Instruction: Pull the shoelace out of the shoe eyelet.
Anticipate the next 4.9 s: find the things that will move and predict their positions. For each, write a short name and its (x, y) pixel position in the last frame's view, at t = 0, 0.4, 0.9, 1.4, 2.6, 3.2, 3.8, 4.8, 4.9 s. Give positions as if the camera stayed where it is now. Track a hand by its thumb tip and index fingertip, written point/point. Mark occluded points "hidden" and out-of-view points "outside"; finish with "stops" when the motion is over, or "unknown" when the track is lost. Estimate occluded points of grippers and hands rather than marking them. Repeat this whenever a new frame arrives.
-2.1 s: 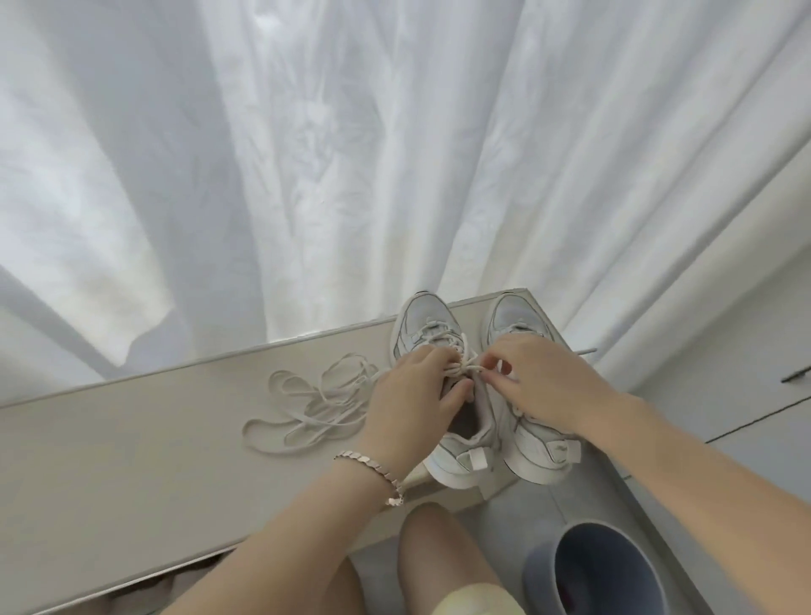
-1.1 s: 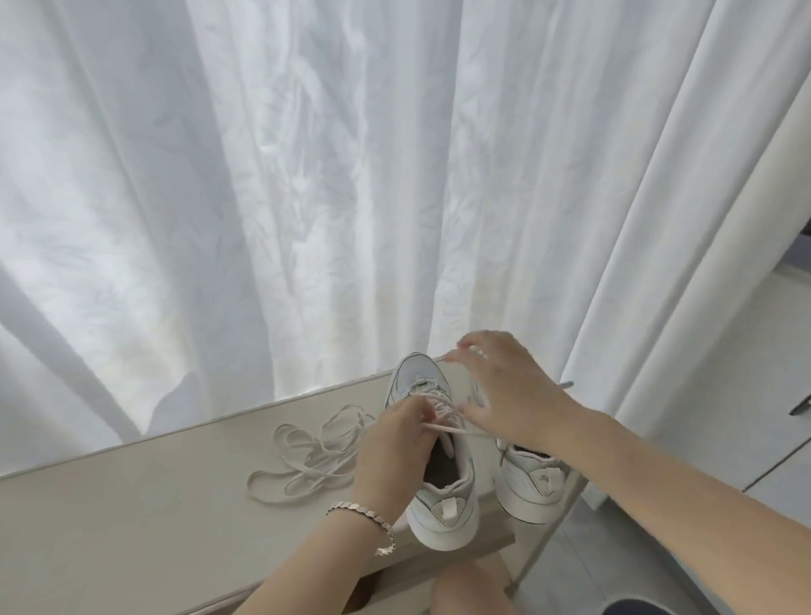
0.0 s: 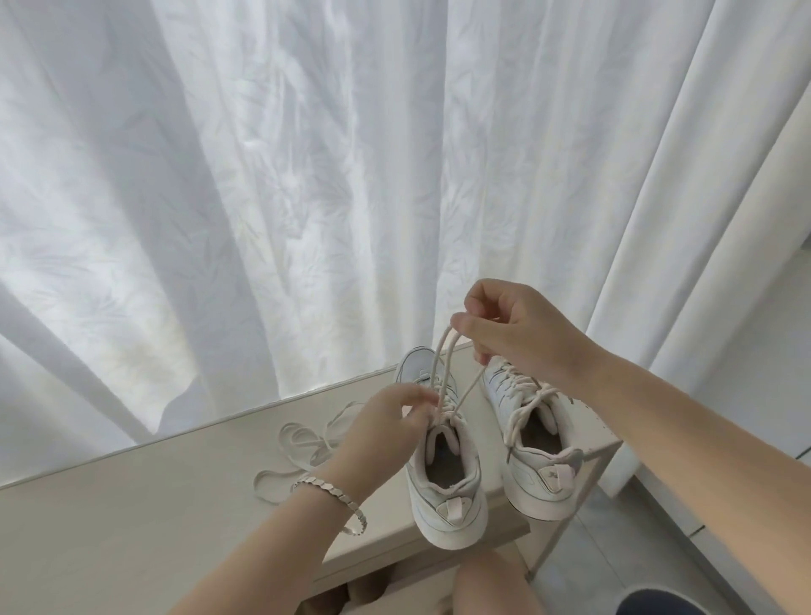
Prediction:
white and grey sneaker: (438, 444) (440, 446) (433, 446) (429, 447) (416, 459) (424, 464) (432, 460) stops
white shoelace: (446, 374) (465, 441) (440, 413) (418, 398) (429, 429) (427, 423) (443, 402) (458, 383) (466, 384)
left hand: (431, 391)/(449, 401) (438, 417)/(442, 414) (422, 411)/(423, 417) (385, 363)/(389, 381) (366, 421)/(359, 397) (414, 427)/(417, 412) (419, 426)/(427, 412) stops
right hand: (447, 316)/(478, 324) (474, 422)/(475, 417) (430, 396)/(456, 416) (426, 404)/(454, 421) (459, 439)/(539, 444) (424, 426)/(451, 439) (464, 380)/(453, 369) (494, 311)/(541, 322) (513, 308)/(549, 316)

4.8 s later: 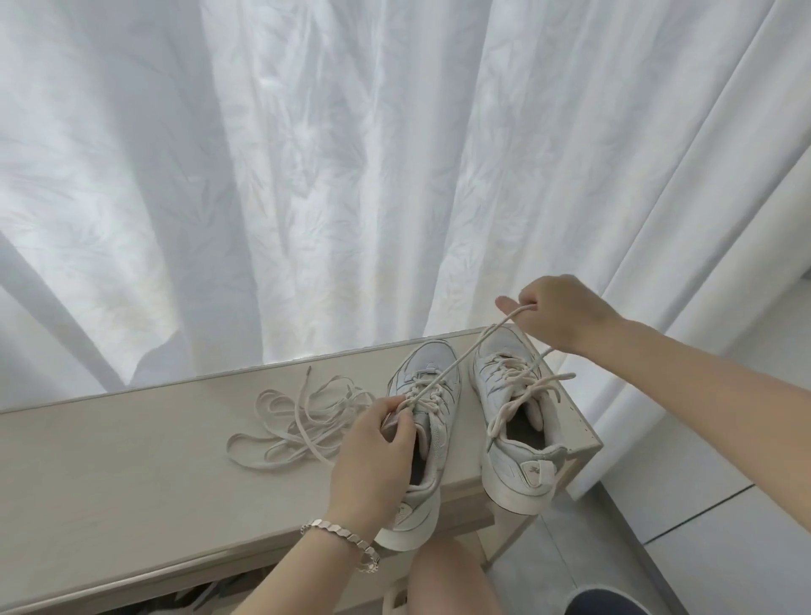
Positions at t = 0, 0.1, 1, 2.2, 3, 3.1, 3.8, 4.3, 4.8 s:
white shoelace: (450, 368) (458, 369) (408, 403) (450, 373) (409, 392) (412, 391) (417, 395) (437, 403) (424, 408)
right hand: (496, 299)/(544, 316) (516, 299)/(552, 310) (399, 396)/(406, 400) (474, 303)/(531, 324) (394, 387)/(383, 374) (394, 393)/(398, 393) (424, 344)/(418, 350) (438, 445)/(462, 468) (418, 412)/(424, 399)

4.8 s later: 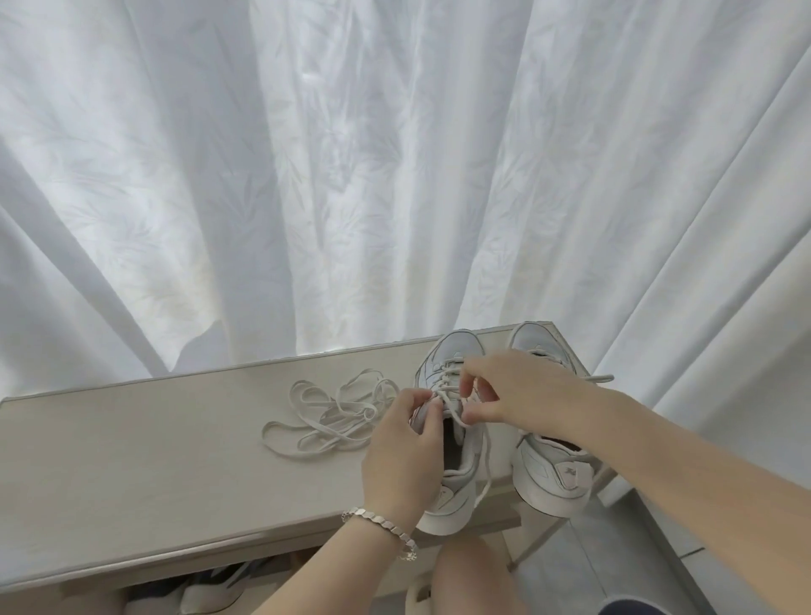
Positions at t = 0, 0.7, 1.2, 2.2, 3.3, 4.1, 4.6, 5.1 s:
white and grey sneaker: (452, 431) (453, 431) (453, 429) (460, 425) (452, 422) (437, 440) stops
white shoelace: (456, 403) (456, 390) (456, 391) (472, 377) (445, 383) (436, 397) (448, 376) (433, 382)
left hand: (438, 398)/(443, 396) (441, 397)/(446, 388) (437, 394)/(444, 389) (438, 385)/(444, 387) (378, 403)/(349, 450) (424, 394)/(433, 396) (419, 396)/(426, 396) (419, 396)/(421, 394)
right hand: (450, 407)/(457, 394) (458, 372)/(465, 374) (464, 372)/(461, 382) (482, 312)/(466, 330) (459, 365)/(505, 373) (420, 369)/(424, 377) (499, 316)/(486, 290) (441, 343)/(450, 354)

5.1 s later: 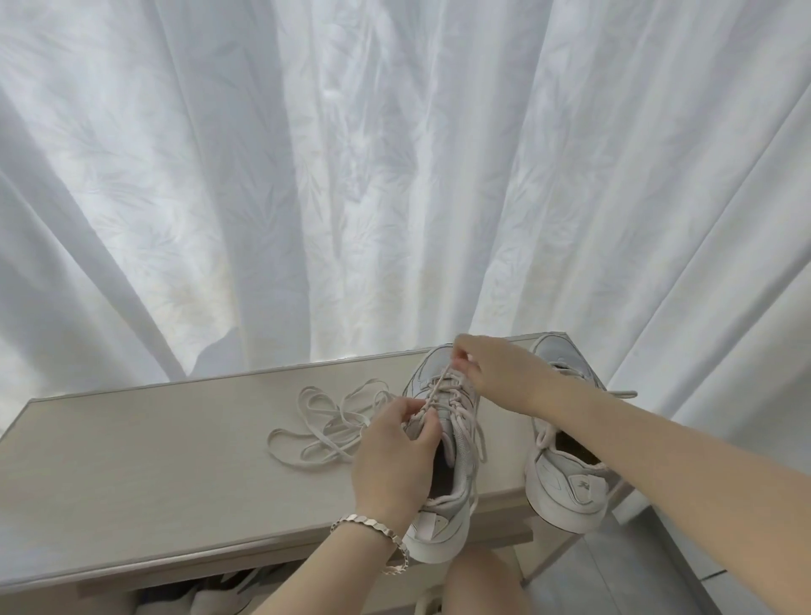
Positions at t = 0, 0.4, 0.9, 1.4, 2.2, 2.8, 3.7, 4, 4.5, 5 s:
white and grey sneaker: (446, 450) (444, 450) (435, 449) (436, 445) (421, 446) (441, 456) stops
white shoelace: (446, 391) (460, 404) (453, 408) (447, 398) (422, 394) (412, 390) (431, 393) (429, 399) (458, 411) (425, 402)
left hand: (432, 405)/(434, 402) (431, 404)/(429, 402) (446, 391)/(440, 395) (432, 379)/(434, 380) (400, 357)/(400, 370) (366, 339)/(370, 355) (391, 357)/(391, 364) (417, 369)/(415, 356) (458, 396)/(446, 398) (358, 355)/(365, 362)
right hand: (455, 352)/(463, 363) (486, 350)/(491, 349) (438, 431)/(460, 433) (453, 437)/(472, 439) (441, 442)/(458, 448) (466, 429)/(482, 437) (468, 430)/(489, 436) (466, 433)/(486, 437) (462, 431)/(490, 436) (468, 437)/(488, 445)

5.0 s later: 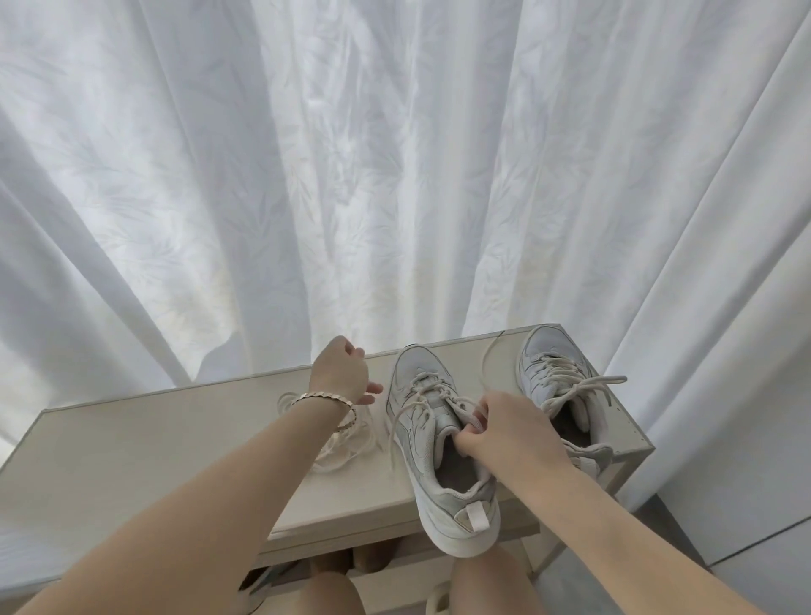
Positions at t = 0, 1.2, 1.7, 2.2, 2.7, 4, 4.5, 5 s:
white and grey sneaker: (442, 446) (416, 455) (422, 455) (422, 454) (430, 455) (438, 455) stops
white shoelace: (421, 396) (405, 404) (409, 403) (411, 397) (432, 398) (426, 401) (443, 382) (436, 395)
left hand: (354, 352)/(361, 359) (401, 398)/(406, 401) (406, 404)/(408, 401) (402, 402)/(405, 399) (409, 403)/(412, 403) (418, 405)/(415, 401) stops
right hand: (462, 426)/(481, 433) (420, 406)/(402, 398) (416, 397)/(424, 399) (431, 389)/(418, 401) (415, 371)/(420, 392) (422, 371)/(423, 379) (466, 335)/(446, 321) (441, 362)/(447, 376)

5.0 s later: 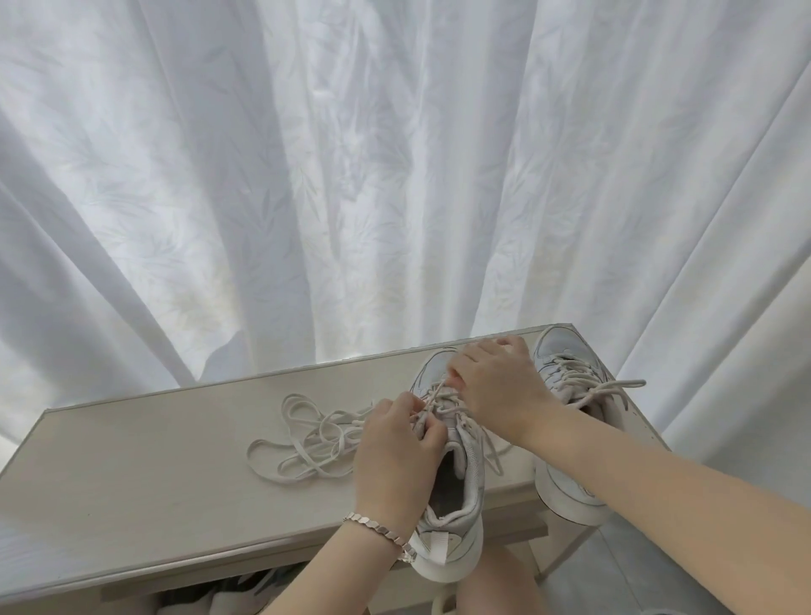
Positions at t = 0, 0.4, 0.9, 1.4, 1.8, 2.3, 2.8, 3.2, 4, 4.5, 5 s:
white and grey sneaker: (451, 460) (445, 458) (444, 456) (440, 455) (445, 456) (441, 458) (440, 456) (438, 461) stops
white shoelace: (446, 398) (481, 407) (448, 402) (469, 408) (472, 406) (470, 407) (467, 401) (453, 401) (424, 394) (453, 409) (413, 390)
left hand: (428, 409)/(426, 401) (422, 407)/(419, 403) (430, 401)/(426, 392) (427, 408)/(466, 398) (459, 396)/(465, 396) (462, 382)/(464, 388) (451, 381)/(451, 374) (446, 386)/(454, 379) (403, 359)/(408, 367) (451, 395)/(461, 399) (374, 356)/(377, 358)
right hand: (451, 364)/(457, 379) (566, 333)/(557, 330) (430, 428)/(457, 411) (469, 426)/(474, 402) (474, 429)/(478, 408) (461, 422)/(466, 395) (459, 421)/(467, 398) (455, 421)/(466, 398) (460, 422)/(465, 419) (450, 413)/(460, 408) (458, 416)/(465, 413)

